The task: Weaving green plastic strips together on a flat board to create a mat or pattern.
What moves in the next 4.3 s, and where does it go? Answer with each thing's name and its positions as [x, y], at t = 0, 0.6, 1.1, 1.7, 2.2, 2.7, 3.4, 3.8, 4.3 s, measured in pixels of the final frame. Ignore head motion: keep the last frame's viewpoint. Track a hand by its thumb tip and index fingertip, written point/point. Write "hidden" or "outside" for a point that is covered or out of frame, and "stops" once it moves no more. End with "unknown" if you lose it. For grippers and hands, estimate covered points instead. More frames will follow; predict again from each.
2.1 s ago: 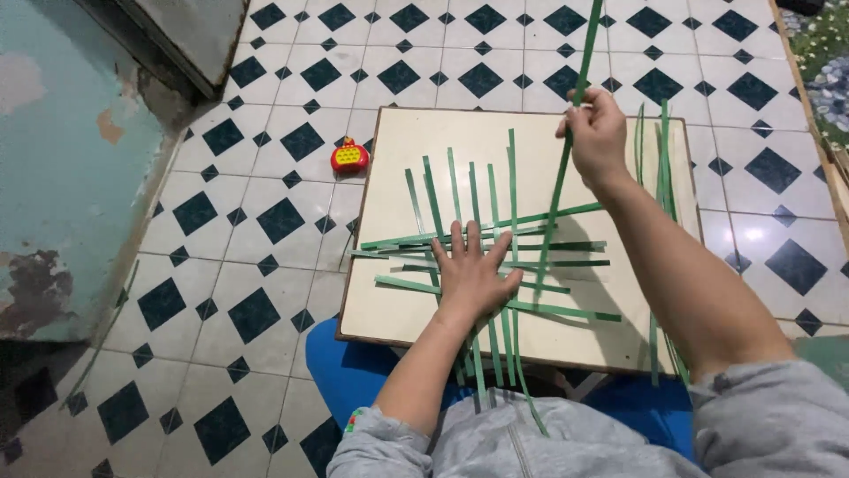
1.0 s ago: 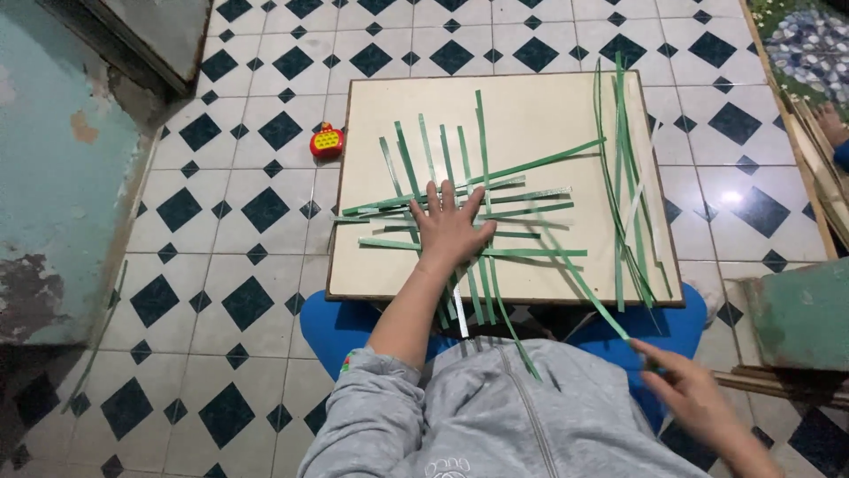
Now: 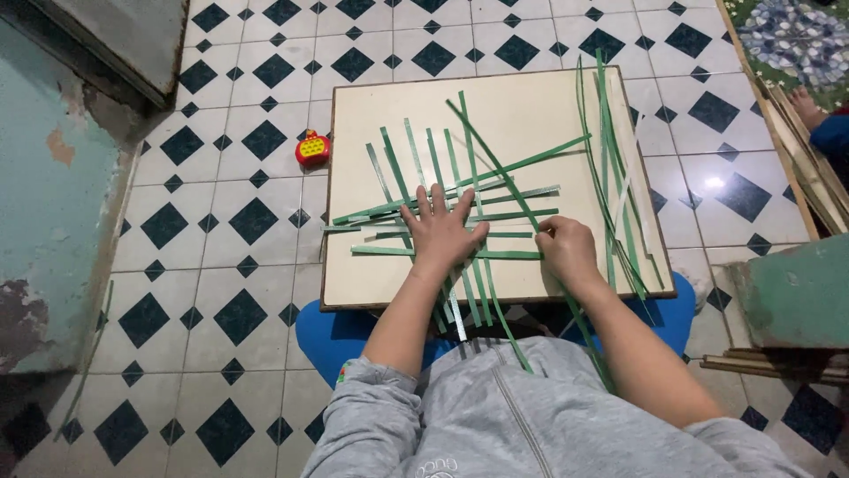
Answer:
long green plastic strip: [541, 236] [523, 242] [514, 246] [499, 223] [503, 232] [496, 234] [493, 234] [490, 221] [490, 222]
right hand: [541, 236]/[540, 228] [528, 246]/[537, 219] [527, 254]/[519, 242] [478, 187]/[480, 171] [519, 293]/[515, 258] [490, 284]/[486, 275] [517, 290]/[502, 281] [503, 273]/[490, 269] [510, 293]/[496, 285]

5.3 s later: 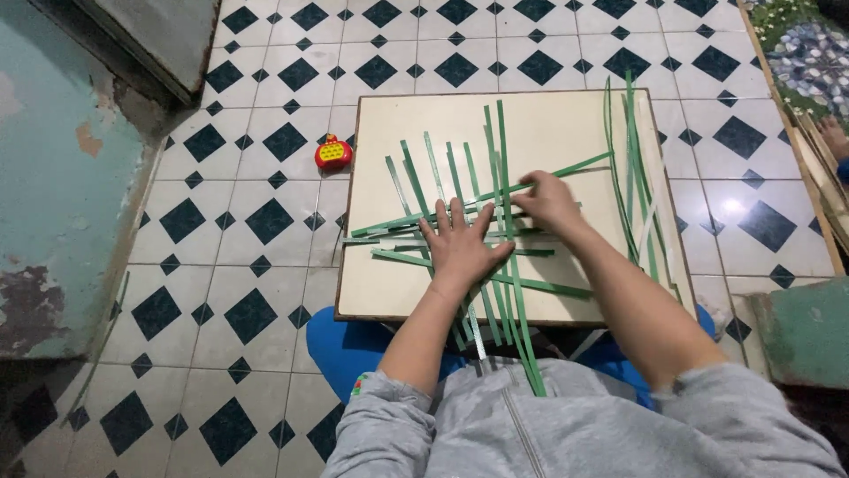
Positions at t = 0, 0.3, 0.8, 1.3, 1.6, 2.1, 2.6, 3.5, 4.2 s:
long green plastic strip: [511, 248] [511, 248] [521, 238] [530, 233] [532, 237] [573, 198] [542, 229] [537, 239] [533, 232]
right hand: [510, 203]/[518, 185] [541, 225]/[543, 214] [510, 197]/[512, 189] [526, 186]/[522, 192] [519, 200]/[520, 195] [576, 144]/[566, 138] [520, 173]/[514, 178] [528, 233]/[520, 234] [522, 230]/[515, 231]

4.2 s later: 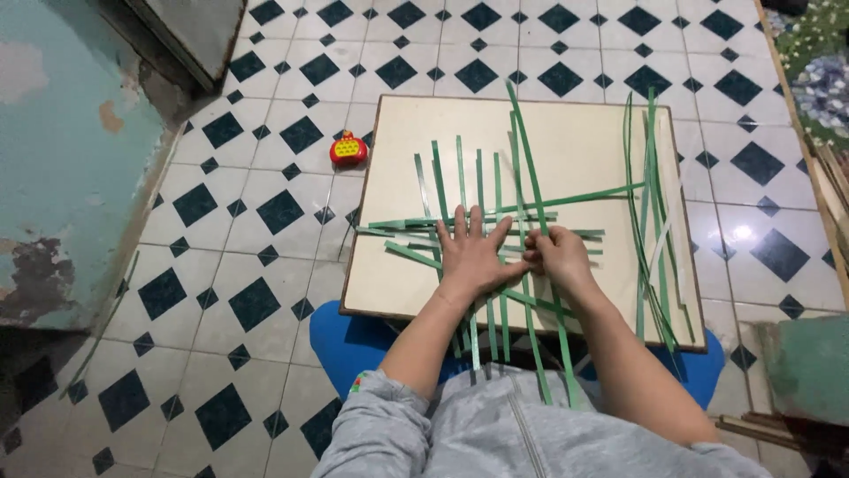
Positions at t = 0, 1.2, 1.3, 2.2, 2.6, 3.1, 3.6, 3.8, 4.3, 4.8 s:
long green plastic strip: [547, 242] [628, 262] [606, 246] [548, 224] [554, 229] [564, 239] [567, 227] [542, 241] [521, 225] [521, 230]
right hand: [535, 239]/[527, 240] [612, 269]/[613, 253] [585, 262]/[584, 255] [543, 231]/[547, 230] [547, 242]/[552, 232] [557, 246]/[565, 241] [561, 238]/[567, 238] [542, 237]/[546, 239] [519, 226]/[520, 228] [554, 309]/[546, 295]

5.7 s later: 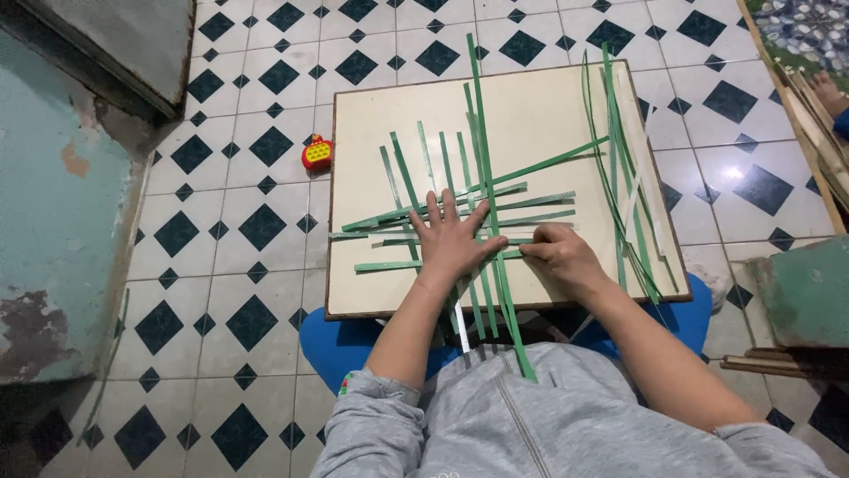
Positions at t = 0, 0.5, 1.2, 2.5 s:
right hand: [528, 258]/[523, 251] [523, 245]/[520, 234] [501, 282]/[498, 275] [476, 203]/[494, 209]

